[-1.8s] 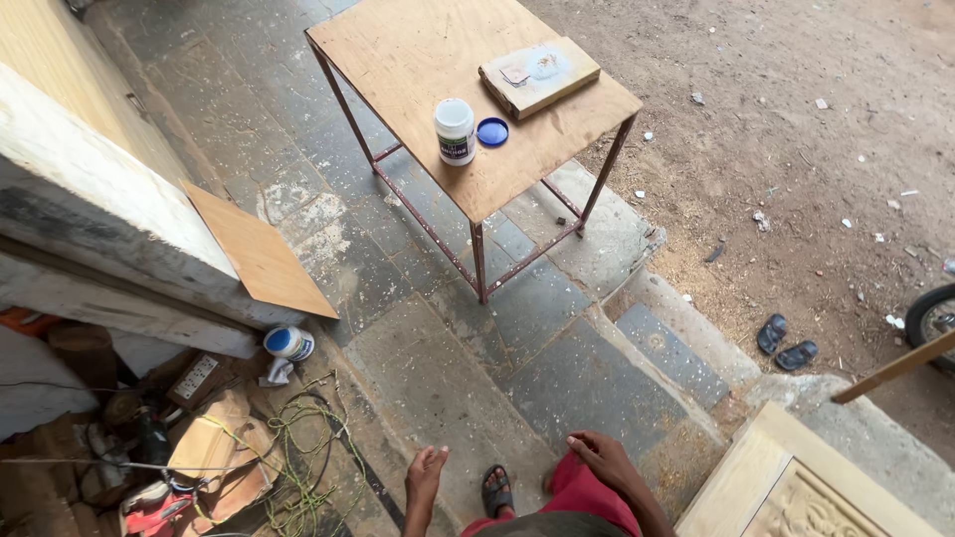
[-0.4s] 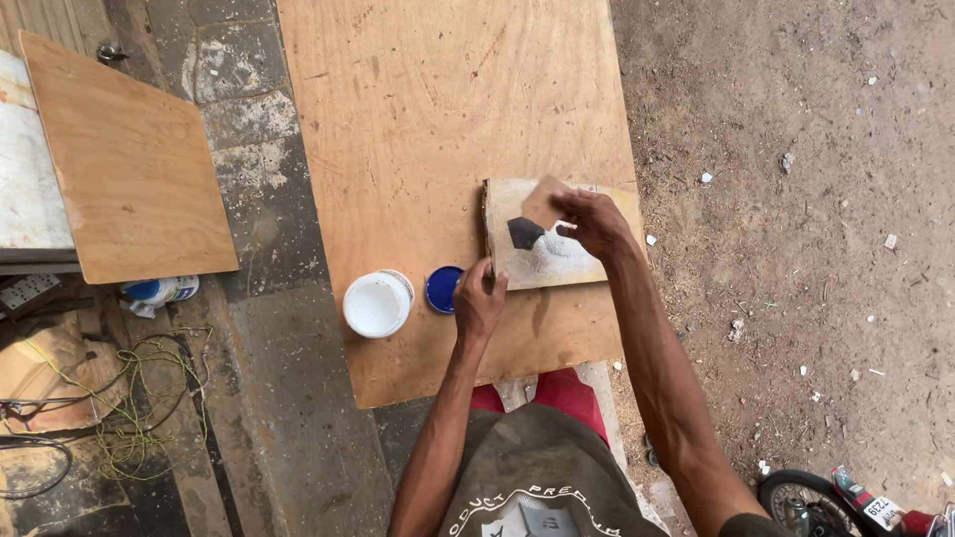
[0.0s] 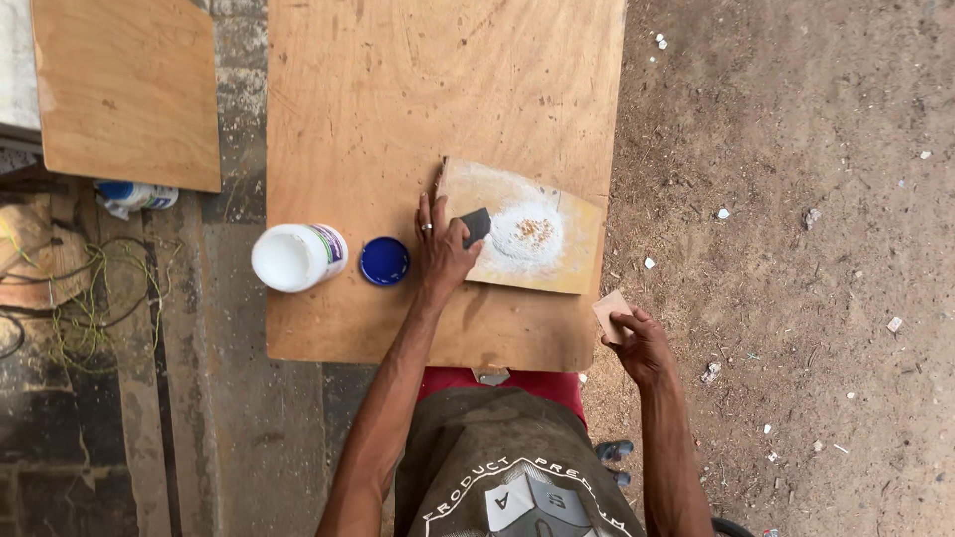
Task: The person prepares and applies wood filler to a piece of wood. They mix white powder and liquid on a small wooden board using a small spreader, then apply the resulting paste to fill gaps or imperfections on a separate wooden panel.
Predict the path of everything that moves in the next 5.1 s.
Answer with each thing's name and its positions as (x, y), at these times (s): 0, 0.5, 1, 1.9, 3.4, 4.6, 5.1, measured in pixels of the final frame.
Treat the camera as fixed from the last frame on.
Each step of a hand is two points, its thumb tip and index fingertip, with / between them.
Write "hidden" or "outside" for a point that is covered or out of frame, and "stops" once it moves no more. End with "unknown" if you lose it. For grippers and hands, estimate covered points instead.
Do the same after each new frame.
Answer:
small brown spreader card: (612, 313) (592, 245) (563, 211) (555, 224) (499, 201) hidden hidden
small dark gray scraper: (473, 227) (434, 229) (418, 299) (394, 316) stops
left hand: (478, 245)/(462, 227) (441, 240)/(418, 224) (435, 288)/(400, 272) (504, 221)/(505, 182) (472, 288)/(457, 233) (185, 447)/(185, 436) (158, 408)/(165, 401)
right hand: (614, 314)/(613, 302) (590, 247)/(593, 250) (561, 209)/(564, 209) (557, 226)/(556, 226) (550, 204)/(534, 187) unknown

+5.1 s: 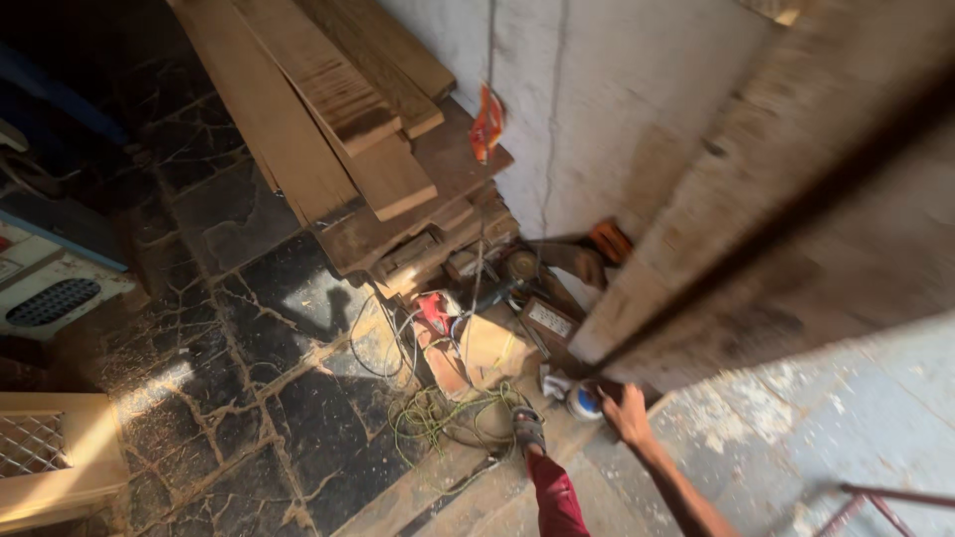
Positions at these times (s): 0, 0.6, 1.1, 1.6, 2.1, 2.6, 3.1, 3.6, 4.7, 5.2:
orange plastic pouch: (486, 124) (489, 82) (550, 316) outside outside outside outside outside outside outside
left hand: (449, 482)/(440, 472) (448, 469)/(439, 463) (481, 486)/(478, 464) outside outside outside outside outside outside outside/(846, 516)
right hand: (598, 386)/(592, 386) (513, 87)/(526, 89) (598, 329)/(595, 336) outside outside outside outside outside outside outside

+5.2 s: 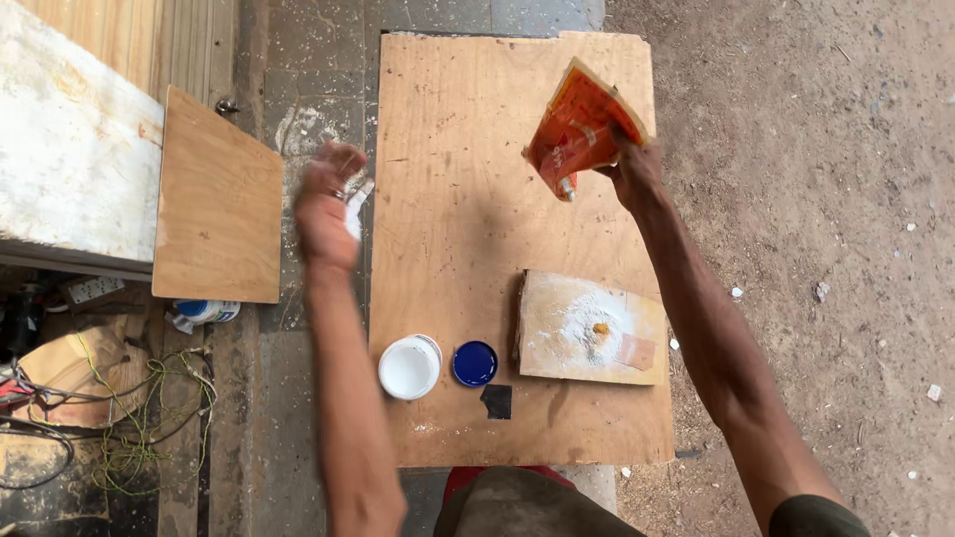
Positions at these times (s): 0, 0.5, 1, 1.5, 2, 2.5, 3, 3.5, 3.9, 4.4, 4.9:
small brown spreader card: (637, 352) (637, 352) (636, 311) (645, 280) (623, 269) (627, 299) (627, 274) (609, 262) (632, 293) (602, 274) (645, 277)
orange plastic pouch: (582, 127) (554, 105) (608, 121) stops
white plastic glue jar: (410, 367) (410, 367) (410, 367) (410, 367) (410, 367) (410, 367) (410, 367) (410, 367) (425, 317) (429, 308) (523, 318)
left hand: (347, 176)/(337, 178) (278, 444)/(222, 470) (581, 351)/(552, 320) (617, 297)/(580, 267) (632, 281)/(599, 242) (610, 273)/(590, 236) (603, 290)/(586, 251) (529, 318)/(467, 325) (456, 326)/(373, 336) (457, 312)/(402, 304) (536, 330)/(486, 302)
right hand: (611, 125)/(605, 115) (617, 140)/(613, 144) (636, 330)/(657, 300) (654, 285)/(654, 283) (628, 266)/(631, 270) (638, 299)/(639, 302) (633, 275)/(632, 274) (630, 262)/(622, 256) (638, 292)/(633, 291) (607, 276)/(602, 279) (653, 278)/(651, 275)

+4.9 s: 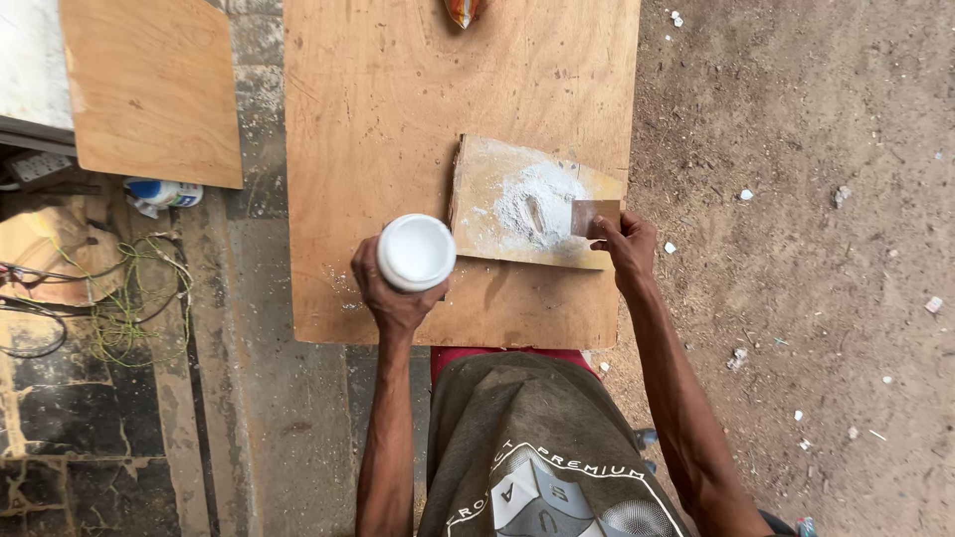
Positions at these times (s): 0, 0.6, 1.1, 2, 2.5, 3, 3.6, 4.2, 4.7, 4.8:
small brown spreader card: (594, 218) (586, 216) (582, 219) (588, 232) (590, 244) (595, 256) (612, 258) (619, 242) (559, 208) (556, 210)
white plastic glue jar: (415, 255) (489, 242) (480, 240) (496, 240) (493, 231) (480, 214) (467, 214) (483, 209) stops
left hand: (442, 272)/(375, 237) (478, 261)/(481, 201) (462, 260)/(488, 201) (469, 260)/(505, 203) (480, 251)/(493, 193) (474, 233)/(488, 176) (460, 234)/(474, 174) (485, 233)/(499, 173) (489, 237)/(492, 175) (491, 234)/(486, 172)
right hand: (600, 218)/(599, 215) (590, 219)/(591, 213) (585, 222)/(584, 218) (592, 234)/(591, 228) (597, 245)/(594, 238) (600, 258)/(597, 252) (617, 261)/(615, 254) (622, 247)/(624, 237) (566, 211)/(564, 200) (564, 218)/(562, 208)

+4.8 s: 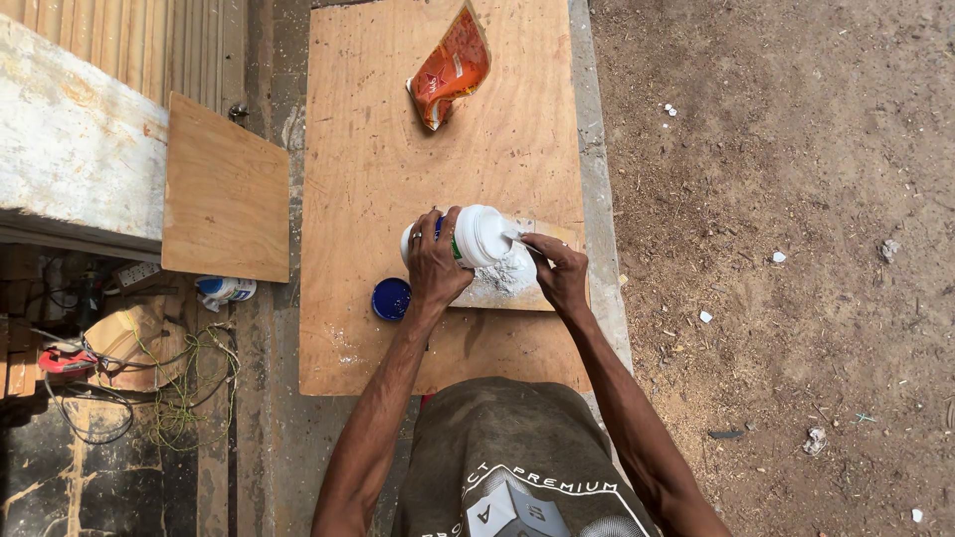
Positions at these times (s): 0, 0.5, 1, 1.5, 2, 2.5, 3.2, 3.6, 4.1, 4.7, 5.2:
small brown spreader card: (521, 240) (559, 249) (581, 289) (580, 261) (584, 269) (591, 272) (584, 271) (594, 268) (591, 266) (583, 265) (600, 266)
white plastic glue jar: (455, 240) (437, 236) (383, 241) (412, 252) stops
left hand: (467, 266)/(453, 209) (464, 258)/(409, 218) (414, 247)/(361, 234) (474, 304)/(430, 294) (548, 332)/(504, 303) (549, 332)/(506, 298) (543, 321)/(505, 297) stops
right hand: (529, 247)/(525, 237) (571, 261)/(564, 250) (592, 297)/(585, 288) (587, 263)/(588, 269) (596, 278)/(581, 272) (605, 266)/(608, 275) (603, 282)/(582, 278) (613, 279)/(589, 278) (609, 262)/(607, 265) (599, 267)/(587, 258) (609, 274)/(590, 268)

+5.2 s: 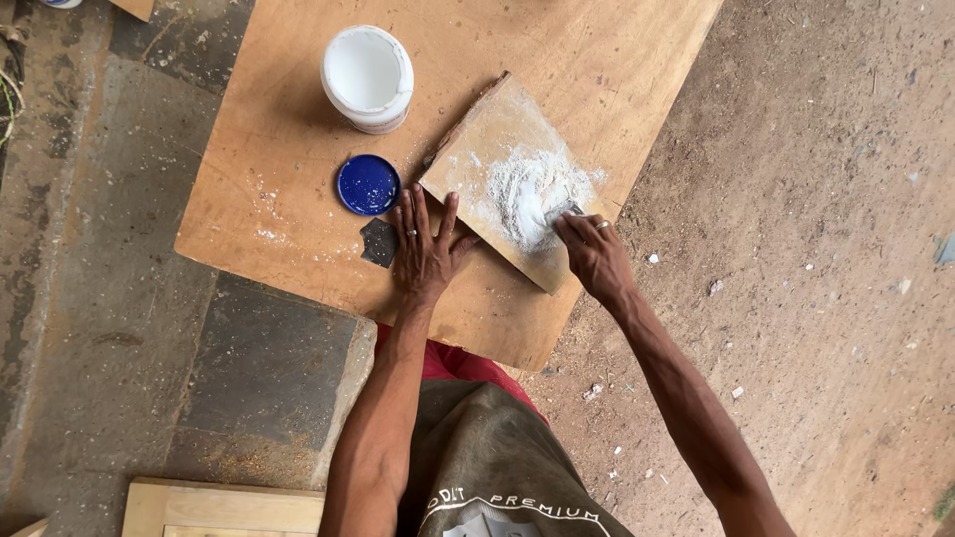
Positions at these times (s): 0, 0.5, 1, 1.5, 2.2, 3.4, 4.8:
small brown spreader card: (567, 213) (553, 192) (565, 209) (561, 205) (556, 202) (547, 203) (520, 195)
right hand: (570, 226)/(556, 210) (568, 203)/(551, 192) (580, 209)/(573, 208) (572, 225)/(558, 213) (569, 215)/(549, 207) (556, 213)/(542, 204) (541, 192)/(526, 191)

